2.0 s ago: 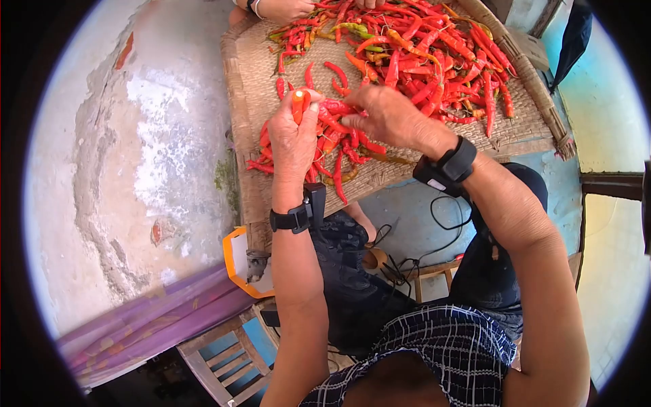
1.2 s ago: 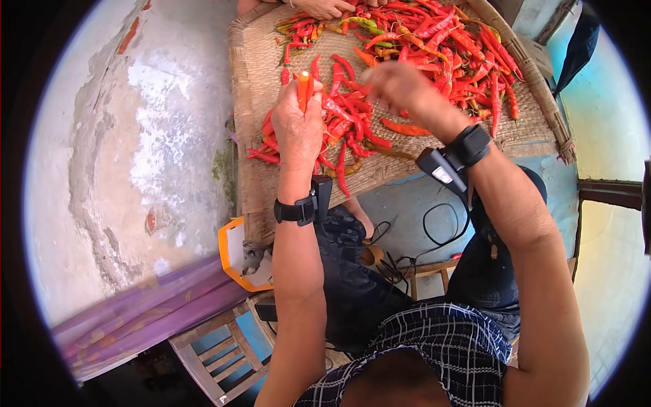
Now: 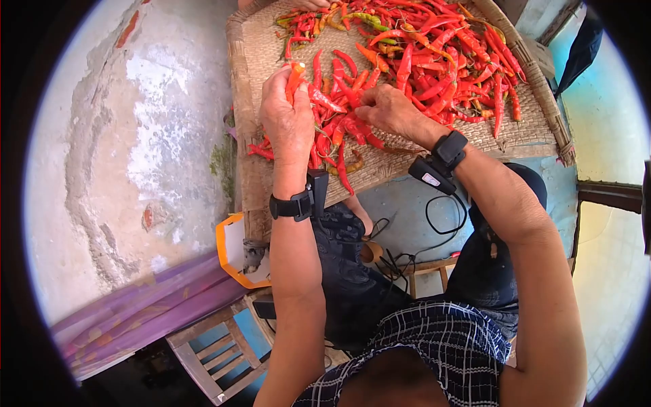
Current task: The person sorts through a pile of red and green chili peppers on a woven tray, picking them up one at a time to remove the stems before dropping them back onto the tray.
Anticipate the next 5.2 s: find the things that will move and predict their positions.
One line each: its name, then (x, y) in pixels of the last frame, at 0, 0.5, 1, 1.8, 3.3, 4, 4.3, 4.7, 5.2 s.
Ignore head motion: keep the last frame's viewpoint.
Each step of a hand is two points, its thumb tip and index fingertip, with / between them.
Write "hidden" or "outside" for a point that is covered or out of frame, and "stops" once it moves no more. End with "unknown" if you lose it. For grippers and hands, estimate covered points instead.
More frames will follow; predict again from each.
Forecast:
orange-red chili pepper: (294, 81) (319, 84) (332, 83) (345, 85) (425, 14) hidden hidden hidden hidden
glossy red chili pepper: (325, 101) (334, 103) (347, 105) hidden hidden hidden hidden hidden hidden
olive-yellow chili pepper: (397, 151) (397, 151) (397, 151) (397, 151) (397, 151) (323, 77) (282, 81) (319, 76) (383, 65)
short red chili pepper: hidden hidden hidden hidden hidden (341, 129) (340, 112) (394, 69) hidden
left hand: (303, 87)/(293, 74) (320, 86)/(311, 69) (333, 84)/(330, 68) (356, 88)/(361, 87) (368, 148)/(376, 137) (330, 83)/(336, 82) (300, 83)/(297, 87) (327, 80)/(330, 84) (368, 99)/(359, 91)
right hand: (357, 113)/(362, 110) (421, 18)/(411, 28) (344, 116)/(358, 123) (352, 81)/(358, 88) (446, 7)/(434, 13) (348, 115)/(350, 110) (361, 127)/(365, 124) (402, 27)/(397, 38) (376, 53)/(383, 70)

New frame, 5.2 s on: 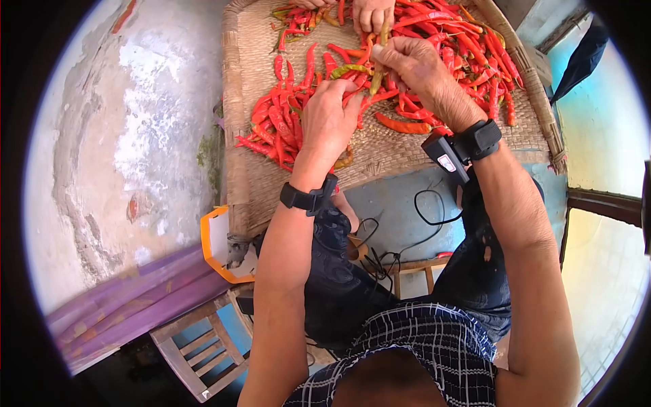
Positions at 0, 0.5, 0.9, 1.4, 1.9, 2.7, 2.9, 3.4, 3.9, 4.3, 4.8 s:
olive-yellow chili pepper: (379, 61) (347, 18) hidden hidden hidden hidden hidden hidden hidden hidden hidden
bunch of red and orange chili peppers: (358, 102) (360, 96) (336, 92) (329, 90) (326, 84) (345, 91) (339, 90) (341, 96) (347, 106) (347, 113) (345, 105)
left hand: (362, 95)/(353, 86) (360, 113)/(346, 83) (341, 100)/(325, 83) (327, 83)/(330, 79) (337, 87)/(339, 84) (356, 99)/(355, 96) (348, 89)/(350, 87) (351, 93)/(351, 92) (359, 108)/(352, 99) (347, 102)/(338, 96) (346, 86)/(340, 87)
right hand: (373, 48)/(379, 67) (387, 34)/(381, 44) (372, 47)/(374, 64) (351, 77)/(364, 85) (362, 47)/(364, 61) (351, 73)/(354, 79) (366, 47)/(369, 59) (396, 30)/(388, 38) (346, 63)/(344, 56) (418, 10)/(408, 12) (353, 83)/(355, 78)

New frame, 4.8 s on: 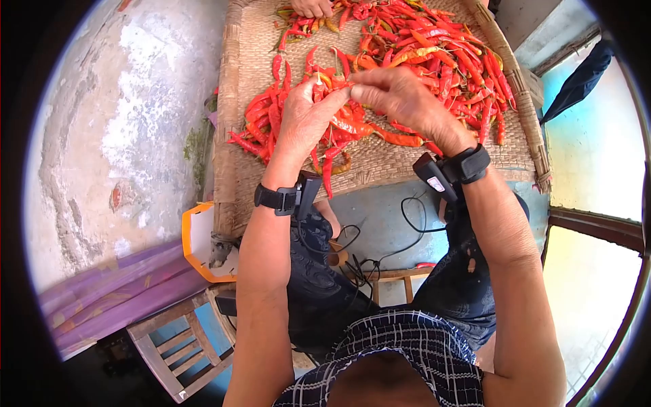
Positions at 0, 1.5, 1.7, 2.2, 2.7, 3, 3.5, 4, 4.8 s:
bunch of red and orange chili peppers: (343, 112) (337, 123) (335, 107) (334, 105) (337, 104) (338, 110) (337, 123) (335, 135) (323, 142)
left hand: (346, 92)/(340, 94) (343, 107)/(339, 106) (330, 85)/(334, 88) (341, 88)/(343, 89) (332, 89)/(335, 88) (339, 85)/(341, 83) (329, 87)/(333, 81) (333, 84)/(332, 77) (314, 73)/(320, 73)
right hand: (354, 91)/(355, 86) (404, 38)/(399, 45) (401, 41)/(407, 34) (344, 106)/(351, 112) (415, 31)/(402, 42) (336, 107)/(339, 107) (392, 49)/(388, 57) (330, 114)/(330, 123) (411, 40)/(419, 31)

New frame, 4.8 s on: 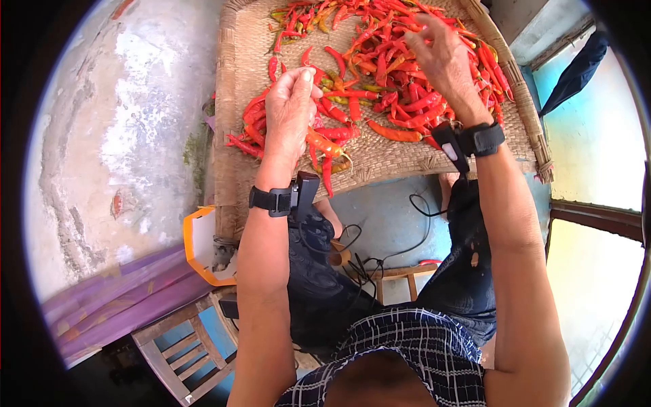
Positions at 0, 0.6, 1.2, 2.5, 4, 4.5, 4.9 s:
bunch of red and orange chili peppers: (320, 140) (371, 59) hidden hidden hidden hidden hidden
long yellow-green chili pepper: hidden hidden hidden (328, 120) (404, 21) stops
left hand: (308, 71)/(315, 72) (313, 76)/(303, 66) (323, 119)/(330, 101) (305, 118)/(300, 109) (345, 106)/(344, 91) (349, 131)/(358, 114) (350, 135)/(352, 127)
right hand: (404, 35)/(412, 25) (367, 57)/(367, 71) (354, 84)/(350, 80) (389, 53)/(394, 53) (342, 105)/(345, 101) (390, 46)/(401, 19) (364, 95)/(367, 90)

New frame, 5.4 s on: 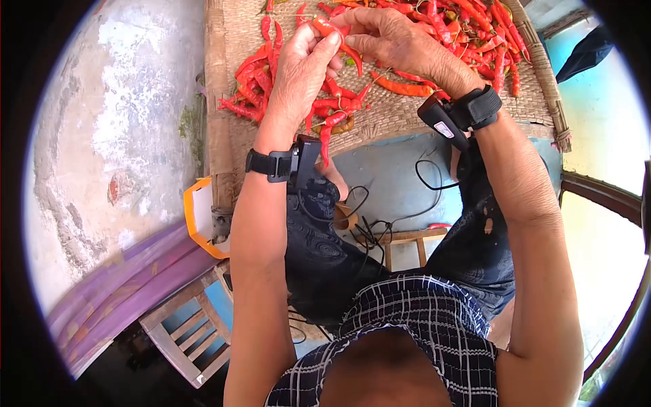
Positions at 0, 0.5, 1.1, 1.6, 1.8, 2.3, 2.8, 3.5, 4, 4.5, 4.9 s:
handful of red chili peppers: (338, 100) (338, 100) (338, 100) (352, 87) (339, 53) (348, 86) (335, 66) (349, 57) (364, 76) (365, 85) (363, 88)
left hand: (335, 36)/(340, 33) (324, 29)/(326, 38) (339, 115)/(332, 93) (341, 94)/(345, 79) (338, 60)/(338, 53) (353, 56)/(348, 44) (337, 52)/(329, 52) (351, 67)/(343, 50) (349, 45)/(351, 32) (352, 53)/(347, 41) (347, 56)/(343, 46)
right hand: (344, 35)/(336, 35) outside outside (368, 23)/(366, 25) (365, 33)/(358, 27) (357, 17)/(361, 29) outside (379, 44)/(384, 35) (346, 64)/(336, 60) (354, 64)/(356, 70) outside

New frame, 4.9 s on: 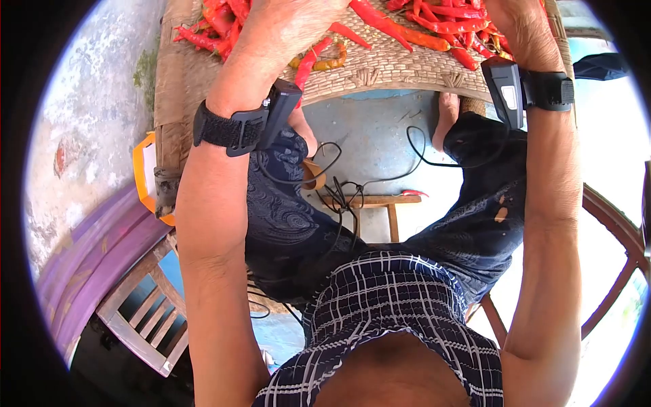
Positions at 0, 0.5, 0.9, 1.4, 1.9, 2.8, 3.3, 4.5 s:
handful of red chili peppers: (376, 19) outside hidden hidden hidden hidden hidden hidden
olive-green chili pepper: hidden hidden outside outside outside (365, 13) (356, 31) outside
left hand: outside outside (375, 19)/(392, 2) (321, 57)/(322, 17) (324, 35)/(336, 17) outside (341, 9)/outside (333, 18)/(342, 1)
right hand: outside outside/(411, 7) outside outside (403, 3)/outside (390, 13)/outside outside outside

